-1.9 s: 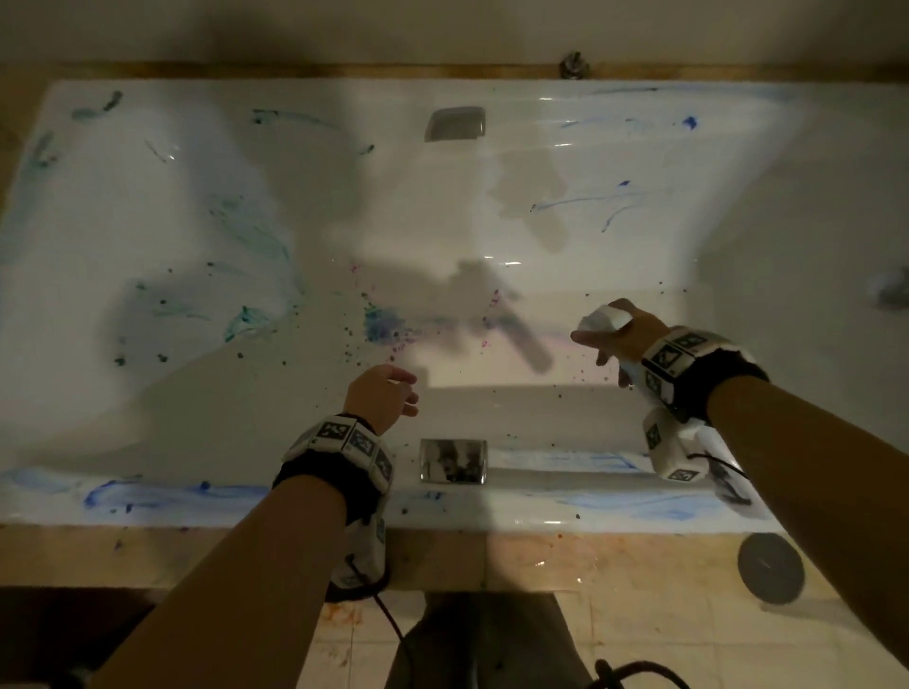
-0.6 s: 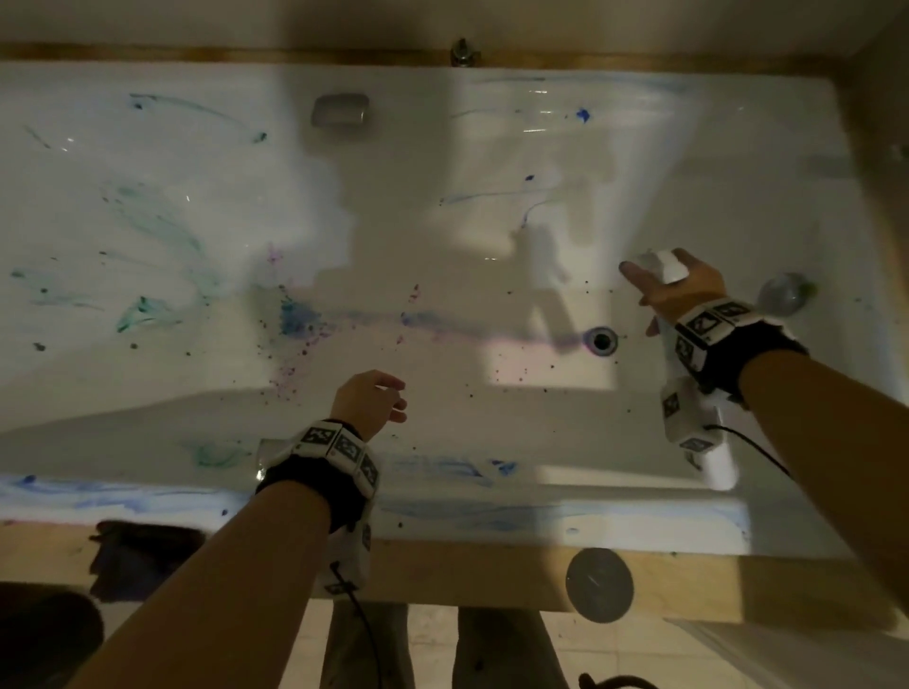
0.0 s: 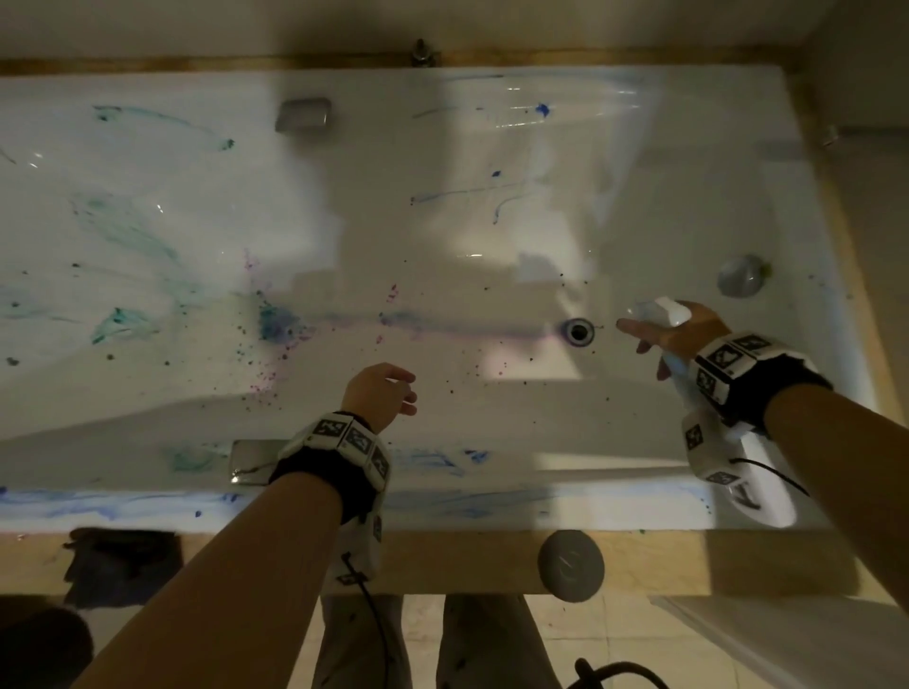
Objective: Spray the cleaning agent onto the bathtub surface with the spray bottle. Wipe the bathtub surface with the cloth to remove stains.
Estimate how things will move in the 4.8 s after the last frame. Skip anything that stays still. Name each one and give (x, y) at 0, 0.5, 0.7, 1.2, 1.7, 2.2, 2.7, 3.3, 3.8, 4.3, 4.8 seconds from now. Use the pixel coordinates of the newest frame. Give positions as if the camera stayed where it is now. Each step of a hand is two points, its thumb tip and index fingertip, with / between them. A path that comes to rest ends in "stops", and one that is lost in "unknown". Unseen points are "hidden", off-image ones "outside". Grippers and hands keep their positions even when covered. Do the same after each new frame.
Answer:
white spray bottle: (702, 405) (733, 452) (729, 469) (732, 472) (402, 335) outside hidden hidden outside outside outside
left hand: (401, 384)/(412, 383) (400, 389)/(412, 389) (397, 389)/(411, 389) (356, 390)/(369, 387) (165, 396)/(183, 381) outside unknown
right hand: (617, 314)/(632, 315) (638, 385)/(644, 386) (640, 416)/(635, 412) (663, 406)/(684, 417) (296, 273)/(317, 263) unknown

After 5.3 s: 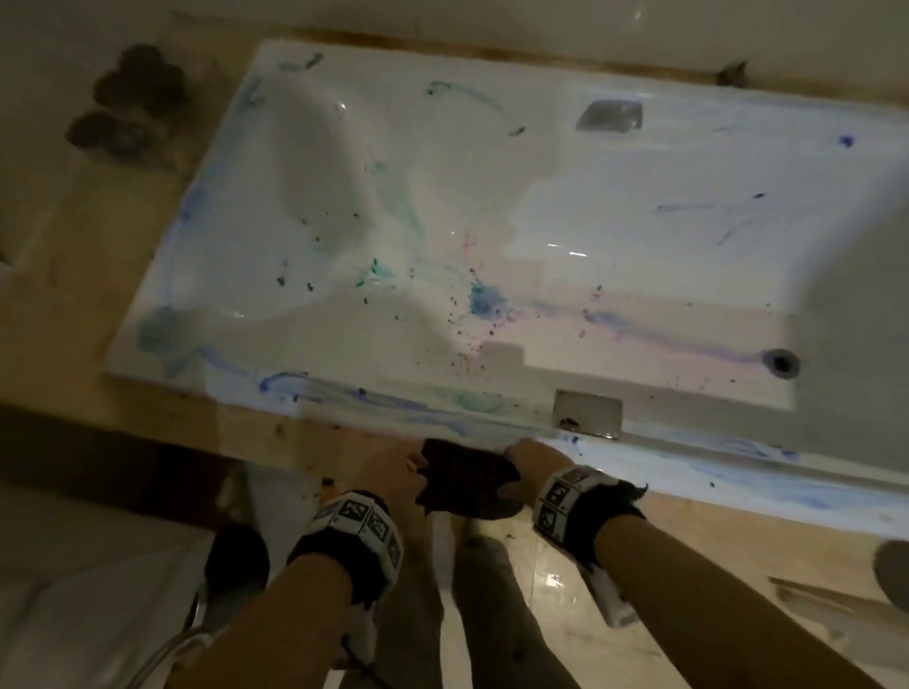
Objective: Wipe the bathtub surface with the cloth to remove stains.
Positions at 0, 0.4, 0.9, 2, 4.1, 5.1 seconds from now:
dark cleaning cloth: (467, 479) (460, 475) (398, 353) (329, 234) hidden hidden
left hand: (424, 469)/(427, 469) (419, 455)/(424, 444) (393, 353)/(381, 350) (184, 224)/(187, 213) unknown
right hand: (496, 485)/(507, 456) (485, 471)/(490, 447) (393, 314)/(389, 288) (302, 203)/(308, 175) unknown

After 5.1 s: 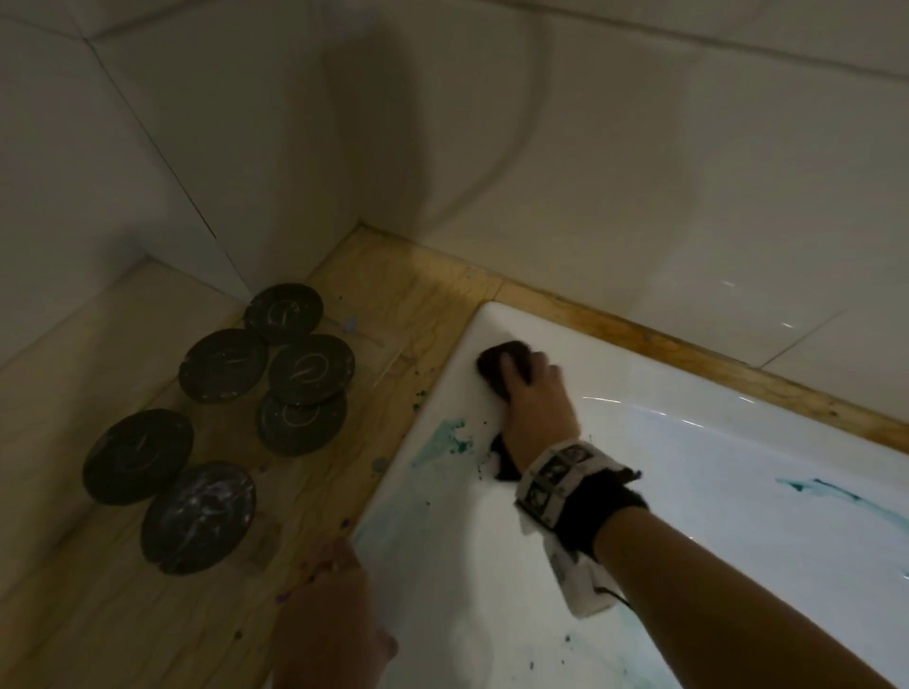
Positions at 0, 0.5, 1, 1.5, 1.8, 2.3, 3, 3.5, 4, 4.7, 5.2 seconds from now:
dark cleaning cloth: hidden hidden hidden (497, 393) (457, 440) (540, 403) (441, 468) (444, 411) (422, 415) (421, 463) (471, 394)

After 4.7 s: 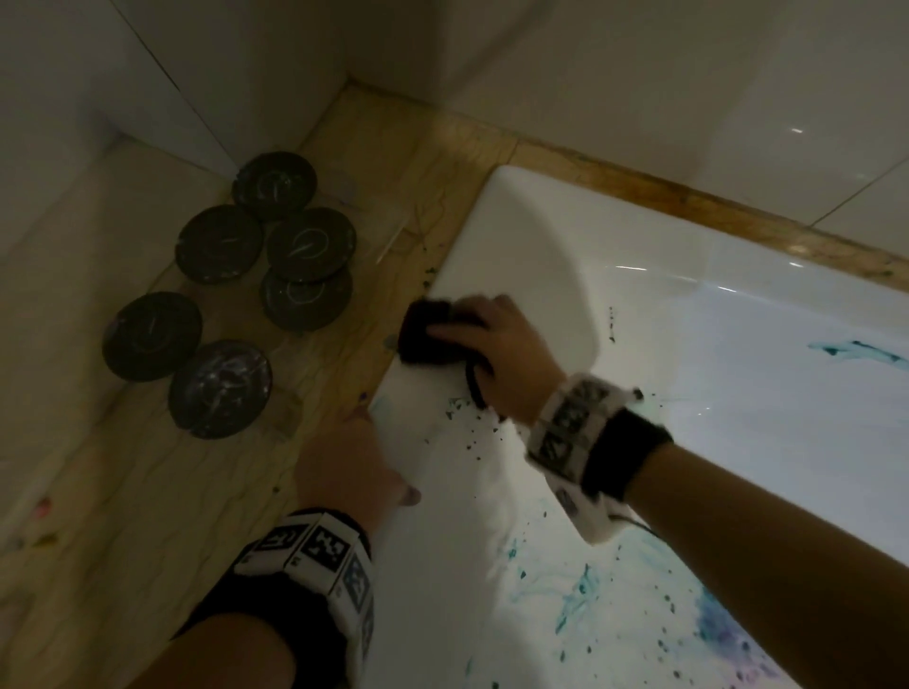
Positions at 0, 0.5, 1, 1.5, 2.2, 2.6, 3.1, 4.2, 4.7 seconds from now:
dark cleaning cloth: (435, 337) (485, 266) (444, 284) (418, 327) (413, 362) (388, 486) (338, 509) (377, 597) outside
left hand: (426, 490)/(368, 412) (425, 491)/(363, 413) (423, 489)/(364, 402) (421, 477)/(350, 403) (340, 604)/(309, 525) (334, 605)/(314, 559) (342, 603)/(315, 571) outside/(313, 634) outside
right hand: (482, 351)/(435, 330) (516, 283)/(483, 237) (469, 294)/(431, 250) (438, 338)/(404, 289) (435, 376)/(406, 331) (438, 490)/(390, 484) (378, 511)/(328, 487) (419, 577)/(362, 557) outside/(318, 686)

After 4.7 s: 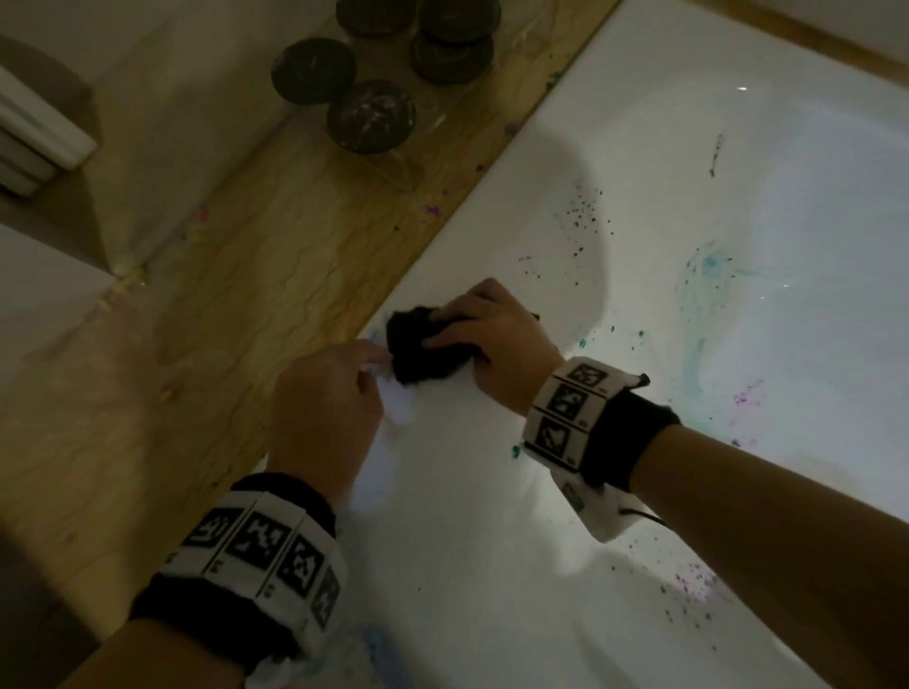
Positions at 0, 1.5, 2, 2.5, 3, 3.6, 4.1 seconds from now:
dark cleaning cloth: (423, 345) (337, 349) (371, 430) (338, 430) (278, 483) (228, 561) (427, 670)
left hand: (361, 370)/(387, 362) (338, 347)/(326, 336) (365, 460)/(368, 403) (348, 458)/(324, 408) (265, 502)/(228, 465) (216, 557)/(190, 546) (429, 627)/(390, 615)
right hand: (470, 343)/(429, 354) (396, 635)/(410, 502) (391, 686)/(399, 561) outside/(430, 613) outside/(478, 665) outside/(481, 664) outside

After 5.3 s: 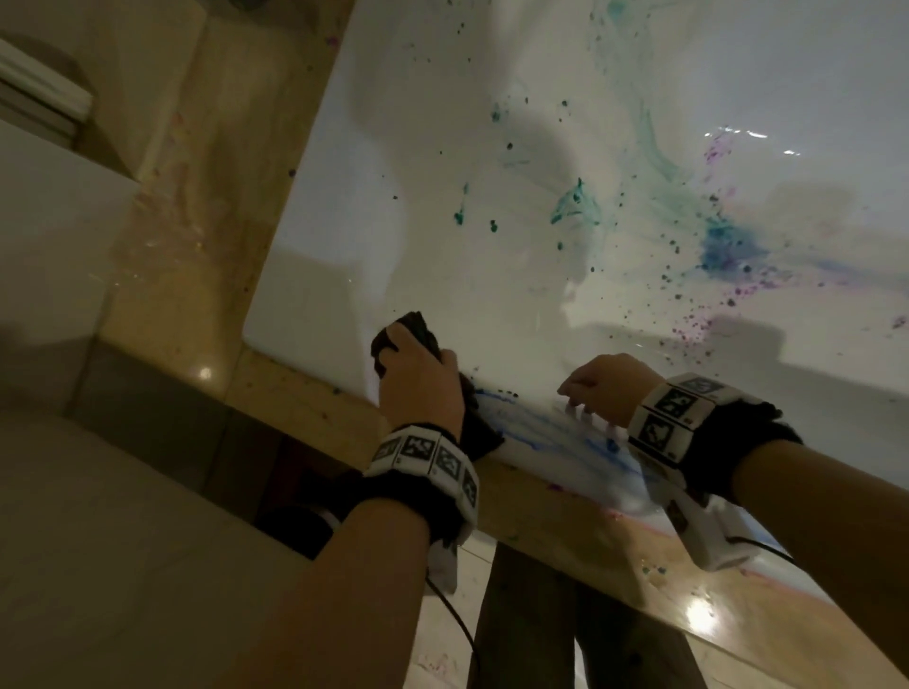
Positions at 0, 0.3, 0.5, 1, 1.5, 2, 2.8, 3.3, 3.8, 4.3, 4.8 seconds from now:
dark cleaning cloth: (438, 375) (421, 349) (389, 394) (457, 356) (456, 380) (437, 393) (457, 388) (521, 359) (484, 394) (568, 459) (624, 438)
left hand: (441, 344)/(388, 322) (409, 303)/(373, 301) (375, 335)/(343, 340) (441, 302)/(410, 301) (423, 343)/(433, 338) (379, 392)/(391, 352) (381, 407)/(389, 355) (371, 409)/(387, 357) (370, 408)/(391, 351) (448, 421)/(429, 354) (526, 453)/(494, 381)
right hand: (563, 380)/(567, 393) (561, 367)/(559, 378) (566, 359)/(565, 371) (561, 354)/(549, 343) (442, 371)/(439, 292) (449, 437)/(413, 363) (466, 410)/(434, 353) (516, 336)/(507, 312) (487, 372)/(463, 337) (583, 517)/(554, 436) (630, 468)/(614, 393)

